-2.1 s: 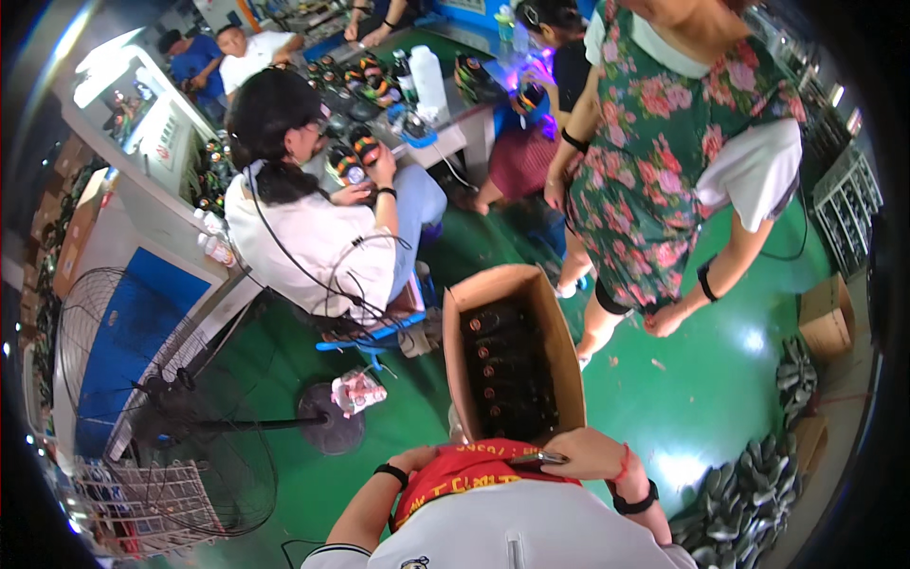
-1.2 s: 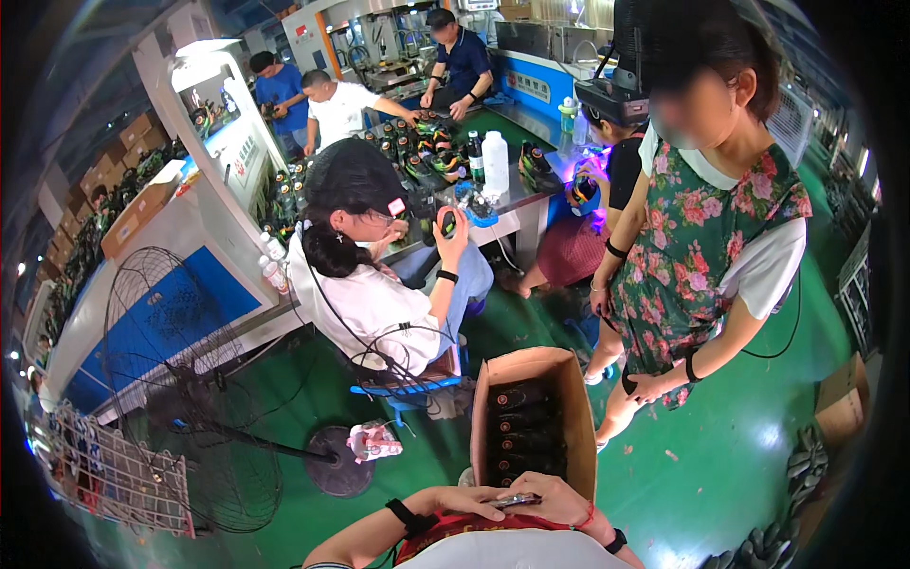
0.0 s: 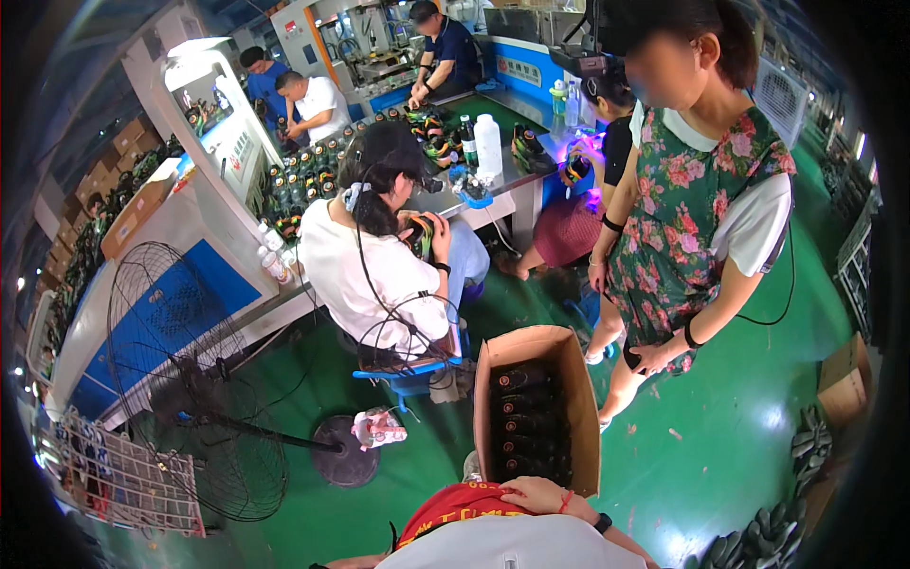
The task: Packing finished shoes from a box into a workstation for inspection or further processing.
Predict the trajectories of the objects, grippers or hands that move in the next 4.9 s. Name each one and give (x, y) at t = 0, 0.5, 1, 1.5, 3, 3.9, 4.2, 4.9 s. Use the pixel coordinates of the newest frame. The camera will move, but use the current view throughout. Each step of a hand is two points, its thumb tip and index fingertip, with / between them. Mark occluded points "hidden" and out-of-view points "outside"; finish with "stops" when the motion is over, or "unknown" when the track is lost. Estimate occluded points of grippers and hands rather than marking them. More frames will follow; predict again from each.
left hand: (421, 536)/(419, 528) (419, 538)/(419, 529) (414, 500)/(416, 491) (399, 510)/(405, 494) (419, 496)/(422, 504) (423, 497)/(432, 487) (393, 500)/(401, 491) (411, 503)/(422, 475)
right hand: (503, 498)/(502, 490) (464, 497)/(456, 491) (421, 508)/(407, 490) (425, 497)/(426, 497) (422, 485)/(425, 486) (417, 483)/(422, 482) stops

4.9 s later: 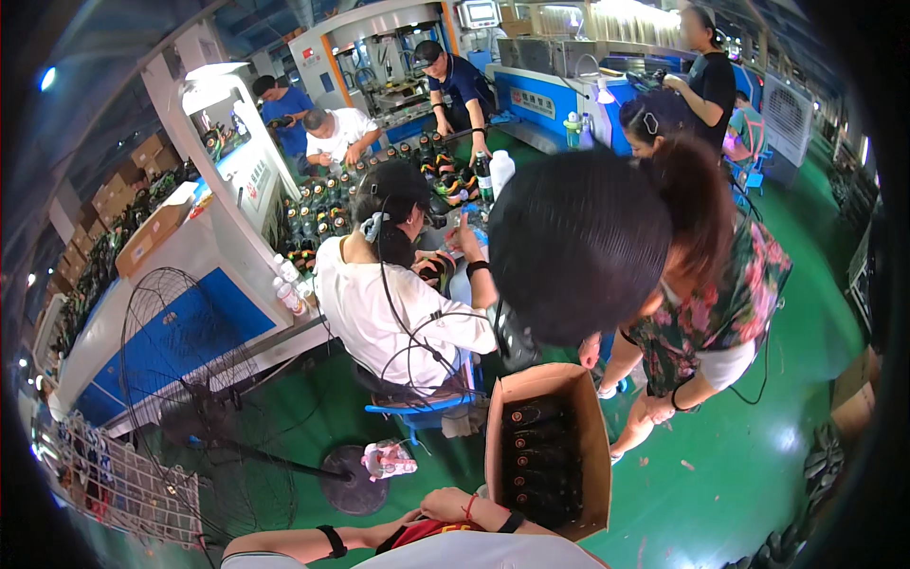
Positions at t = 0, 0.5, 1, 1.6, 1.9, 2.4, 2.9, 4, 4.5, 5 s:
left hand: (419, 538)/(431, 512) (423, 538)/(437, 518) (410, 533)/(425, 534) (397, 547)/(403, 552) (396, 559)/(403, 560) (386, 552)/(383, 554) (385, 540)/(387, 543) (371, 562)/outside (390, 532)/(384, 544) (396, 540)/(389, 533)
right hand: (426, 513)/(429, 514) (415, 520)/(426, 519) (416, 522)/(418, 517) (457, 545)/(451, 544) (515, 547)/(505, 551) (559, 556)/(560, 558) (536, 536)/(537, 536) (529, 525)/(531, 530) stops

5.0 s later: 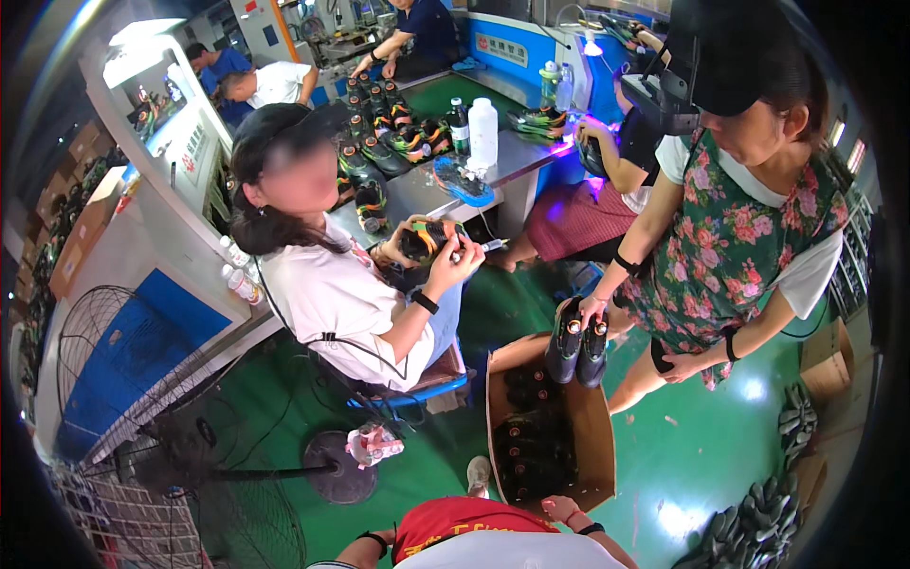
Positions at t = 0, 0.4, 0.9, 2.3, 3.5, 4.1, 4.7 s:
left hand: (404, 537)/(394, 529) (420, 539)/(415, 537) (414, 531)/(407, 532) (385, 543)/(377, 546) (414, 516)/(405, 529) (443, 538)/(437, 534) (454, 549)/(440, 543)
right hand: (542, 504)/(541, 509) (546, 510)/(549, 512) (543, 512)/(546, 512) (537, 517)/(535, 518) (543, 516)/(542, 517) (542, 524)/(542, 528) (572, 530)/(570, 537)

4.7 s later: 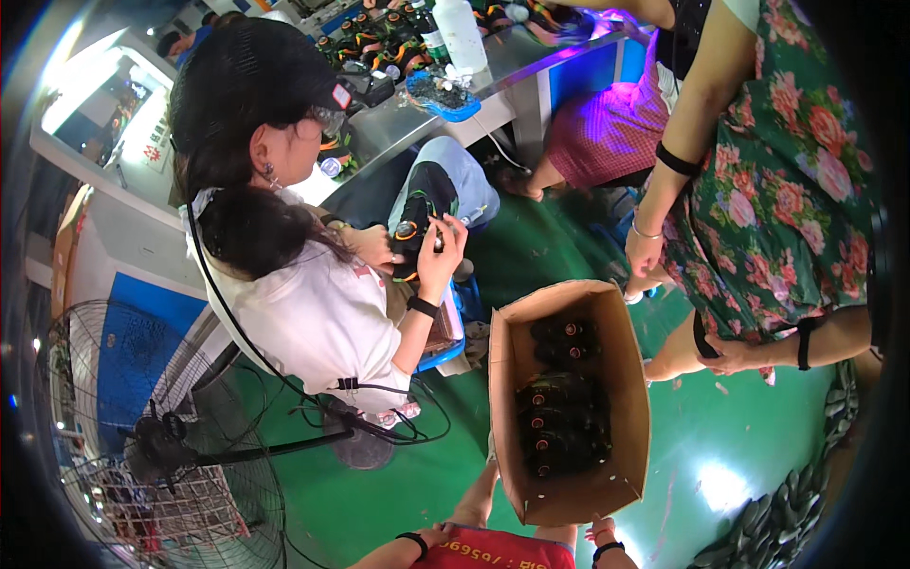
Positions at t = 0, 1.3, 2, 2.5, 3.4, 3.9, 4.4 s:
right hand: (596, 517)/(594, 524) (588, 516)/(592, 514) (578, 522)/(586, 516) (617, 512)/(616, 513) (614, 509)/(609, 509) (603, 513)/(595, 509) (584, 512)/(584, 525)

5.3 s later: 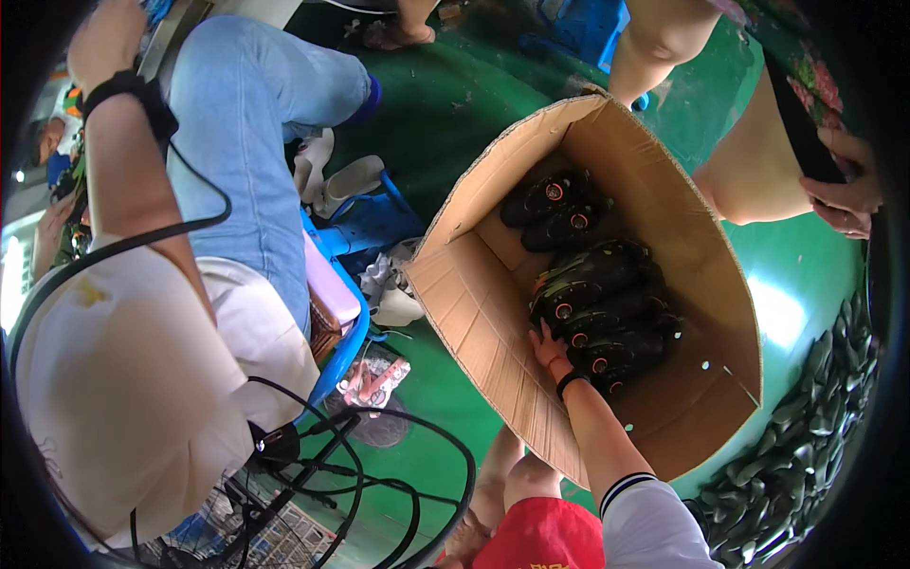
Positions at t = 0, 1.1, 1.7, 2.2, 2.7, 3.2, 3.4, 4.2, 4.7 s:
pair of black, green and orange shoes: (597, 293) (597, 296) (631, 334) (588, 404) (565, 460) (512, 527) (508, 531) (489, 513) (498, 521)
left hand: (490, 521)/(456, 503) (485, 521)/(455, 500) (488, 506)/(472, 489) (514, 551)/(504, 516) (546, 554)/(547, 514) outside/(502, 535) (482, 567)/(495, 531) outside/(477, 557) outside/(474, 543)
right hand: (529, 332)/(543, 318) (535, 327)/(548, 322) (664, 360)/(652, 339) (577, 505)/(601, 460) (530, 559)/(563, 534) outside/(538, 546) outside/(532, 551) outside/(531, 553) outside/(548, 551)

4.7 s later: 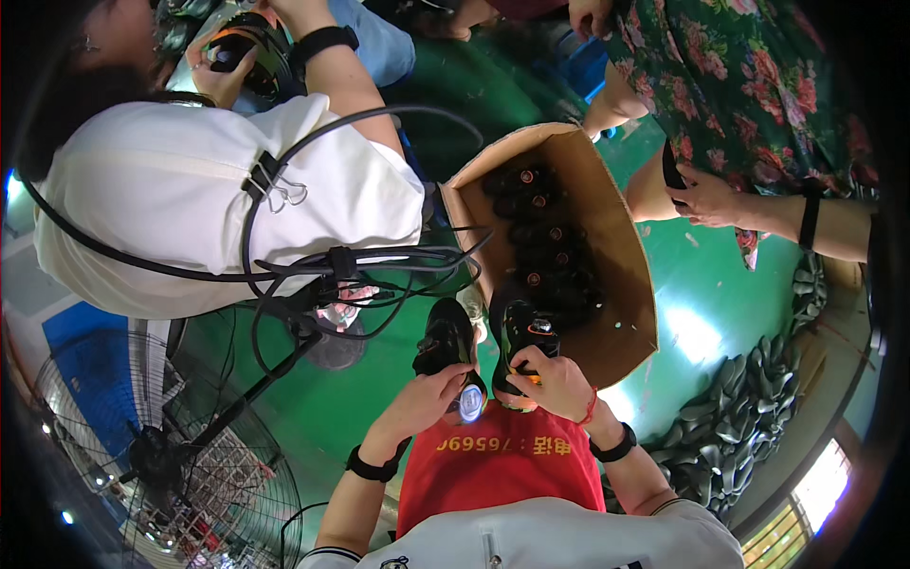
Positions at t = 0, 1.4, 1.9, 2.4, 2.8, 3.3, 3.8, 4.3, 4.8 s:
pair of black, green and orange shoes: (486, 351) (490, 342) (488, 362) (439, 375) (426, 378) (427, 370) (431, 369) (427, 372) (442, 361)
left hand: (463, 385)/(470, 368) (493, 415)/(495, 378) (484, 444)/(476, 425) (441, 412)/(440, 396) (408, 392)/(419, 390) (405, 386)/(414, 384) (423, 401)/(413, 385) (404, 393)/(409, 390) (418, 381)/(429, 377)
right hand: (514, 379)/(522, 364) (512, 404)/(507, 386) (478, 421)/(465, 408) (504, 361)/(495, 355) (522, 337)/(518, 336) (505, 328)/(511, 322) (515, 322)/(521, 308) (511, 302)/(517, 290) (541, 327)/(547, 311)

